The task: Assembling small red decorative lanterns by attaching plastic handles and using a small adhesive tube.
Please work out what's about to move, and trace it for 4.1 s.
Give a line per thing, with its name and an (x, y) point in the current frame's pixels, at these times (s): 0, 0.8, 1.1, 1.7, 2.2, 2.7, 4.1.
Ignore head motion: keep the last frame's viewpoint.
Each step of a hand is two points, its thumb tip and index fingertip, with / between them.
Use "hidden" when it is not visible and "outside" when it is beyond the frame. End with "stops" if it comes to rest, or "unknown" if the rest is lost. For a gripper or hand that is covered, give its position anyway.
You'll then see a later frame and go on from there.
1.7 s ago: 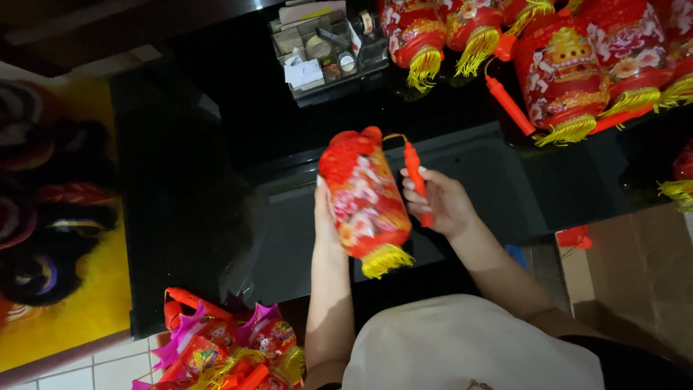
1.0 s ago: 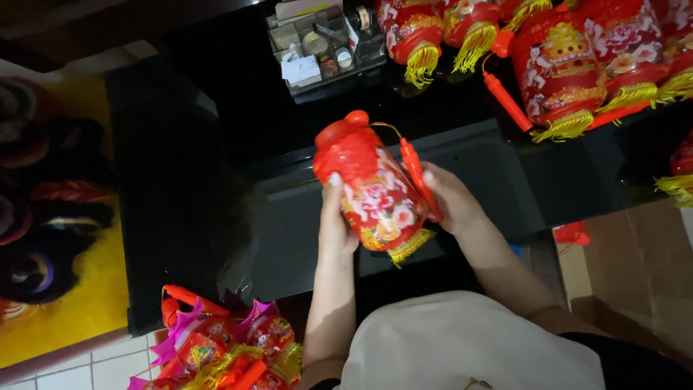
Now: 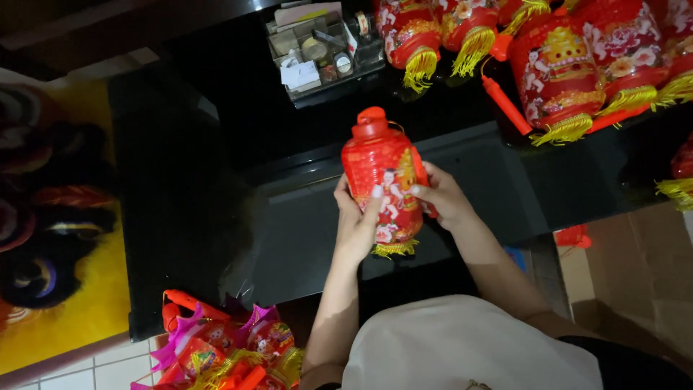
red lantern with yellow tassel: (383, 186) (397, 196) (391, 180) (297, 171) stops
red plastic lantern handle: (420, 175) (435, 157) (441, 150) (411, 170) (410, 158) (405, 158) (391, 145)
left hand: (384, 189)/(351, 174) (397, 217)/(372, 164) (400, 230)/(359, 157) (295, 195)/(273, 186) (399, 145)/(395, 125) (394, 147)/(400, 134) (359, 134)/(365, 127)
right hand: (408, 187)/(405, 164) (426, 168)/(425, 143) (435, 168)/(434, 146) (406, 155)/(394, 164) (410, 151)/(400, 152) (405, 153)/(399, 161) (410, 152)/(414, 150)

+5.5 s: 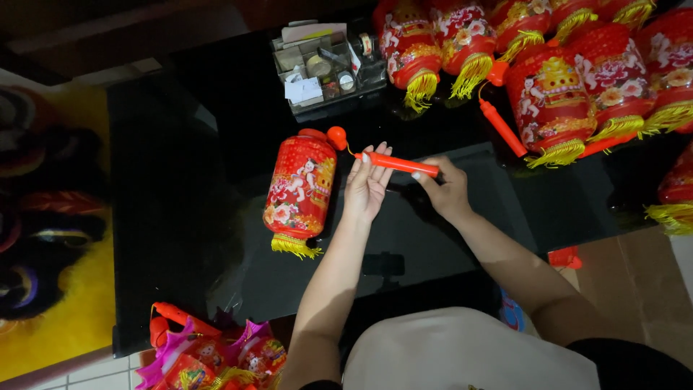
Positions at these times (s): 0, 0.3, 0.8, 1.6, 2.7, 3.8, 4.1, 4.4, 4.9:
red plastic lantern handle: (400, 165) (400, 166) (397, 171) (388, 151) (402, 147) (417, 162) (397, 172) (391, 174) (391, 174)
small blue and white battery: hidden hidden hidden (370, 195) hidden (378, 139) stops
small blue and white battery: hidden hidden hidden hidden (401, 156) (414, 141) stops
left hand: (366, 155)/(372, 147) (367, 155)/(372, 148) (360, 153)/(369, 152) (366, 154)/(386, 153) (357, 155)/(367, 159) (371, 155)/(370, 156) (360, 155)/(365, 152) stops
right hand: (413, 172)/(419, 165) (414, 173)/(416, 173) (408, 182)/(413, 171) (390, 128)/(391, 126) (394, 160)/(399, 140) (417, 167)/(417, 157) (403, 184)/(403, 177) (404, 182)/(403, 181) (403, 178)/(404, 179)

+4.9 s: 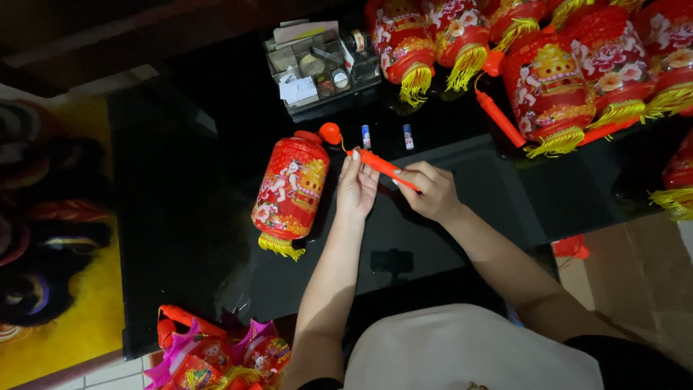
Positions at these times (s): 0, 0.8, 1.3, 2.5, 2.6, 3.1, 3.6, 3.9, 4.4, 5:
left hand: (356, 153)/(357, 151) (363, 152)/(360, 144) (367, 155)/(362, 143) (370, 155)/(365, 143) (371, 155)/(365, 144) (374, 156)/(368, 144) (373, 157)/(366, 144) (373, 156)/(366, 144) (374, 156)/(368, 144) (387, 165)/(377, 146)
right hand: (399, 173)/(400, 174) (394, 179)/(401, 168) (396, 178)/(402, 171) (394, 181)/(399, 168) (394, 182)/(399, 166) (396, 182)/(401, 165) (394, 184)/(400, 165) (397, 175)/(402, 171) (402, 168)/(400, 160) (404, 168)/(398, 173)

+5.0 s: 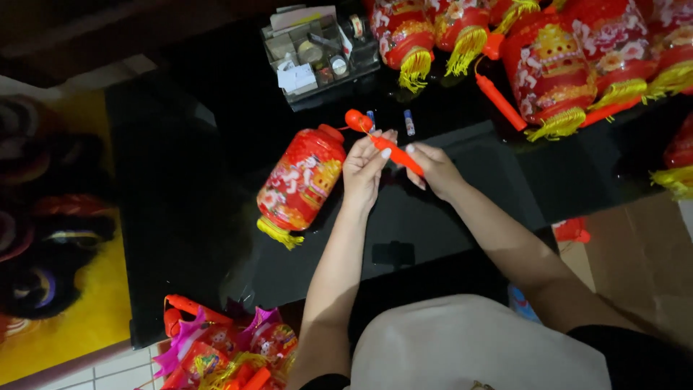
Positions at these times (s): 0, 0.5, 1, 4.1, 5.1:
red lantern with yellow tassel: (300, 180) (292, 195) (329, 176) (571, 252) (571, 252)
red plastic lantern handle: (397, 155) (421, 171) (416, 161) hidden hidden
red lantern with yellow tassel: (679, 149) (679, 149) (679, 149) (635, 181) (391, 143)
red plastic lantern handle: hidden hidden hidden (478, 144) (349, 161)
left hand: (390, 150)/(380, 131) (383, 187)/(364, 151) (349, 196)/(296, 146) (438, 184)/(377, 116) (378, 170)/(359, 161)
right hand: (407, 154)/(401, 159) (425, 167)/(417, 165) (414, 191)/(412, 157) (670, 145)/(653, 119) (422, 165)/(393, 136)

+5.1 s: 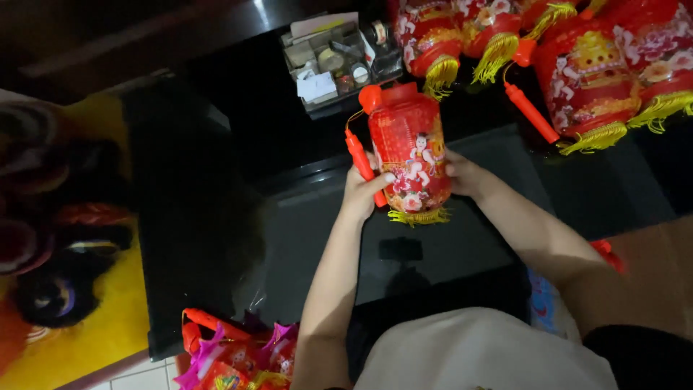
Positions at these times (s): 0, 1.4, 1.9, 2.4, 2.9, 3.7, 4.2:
red lantern with yellow tassel: (412, 152) (405, 165) (407, 156) (431, 178) (430, 179) (395, 168) (389, 166)
red plastic lantern handle: (365, 168) (362, 169) (357, 168) (379, 198) (382, 199) (353, 181) (353, 180)
left hand: (395, 178)/(376, 167) (396, 184)/(381, 165) (394, 178)/(370, 168) (432, 221)/(397, 159) (433, 223)/(396, 159) (374, 174)/(365, 160) (361, 175)/(366, 157)
right hand: (441, 172)/(411, 141) (433, 194)/(409, 138) (426, 196)/(420, 130) (454, 234)/(479, 136) (434, 209)/(437, 174) (429, 226)/(432, 156) (423, 236)/(427, 229)

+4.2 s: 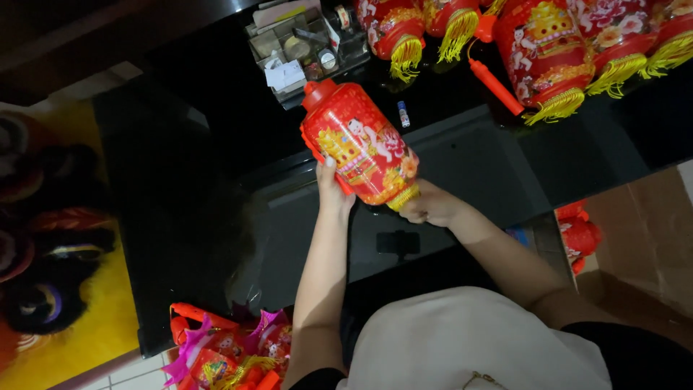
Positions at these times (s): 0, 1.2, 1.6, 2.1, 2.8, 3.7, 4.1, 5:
red lantern with yellow tassel: (360, 144) (427, 72) (418, 84) (387, 138) (388, 167) (390, 182) (391, 169) (405, 165)
red plastic lantern handle: (325, 160) (331, 160) (338, 158) (332, 156) (342, 154) (351, 196) (351, 200) (355, 192)
left hand: (332, 154)/(337, 137) (347, 146)/(351, 151) (356, 148)/(357, 156) (346, 153)/(342, 152) (359, 148)/(381, 149) (348, 174)/(347, 161) (351, 178)/(360, 175) (360, 180)/(364, 165)
right hand: (400, 212)/(402, 205) (451, 110)/(461, 109) (429, 118)/(419, 59) (427, 149)/(403, 141) (432, 167)/(400, 122) (379, 244)/(375, 190) (373, 195)/(369, 191) (404, 211)/(433, 133)

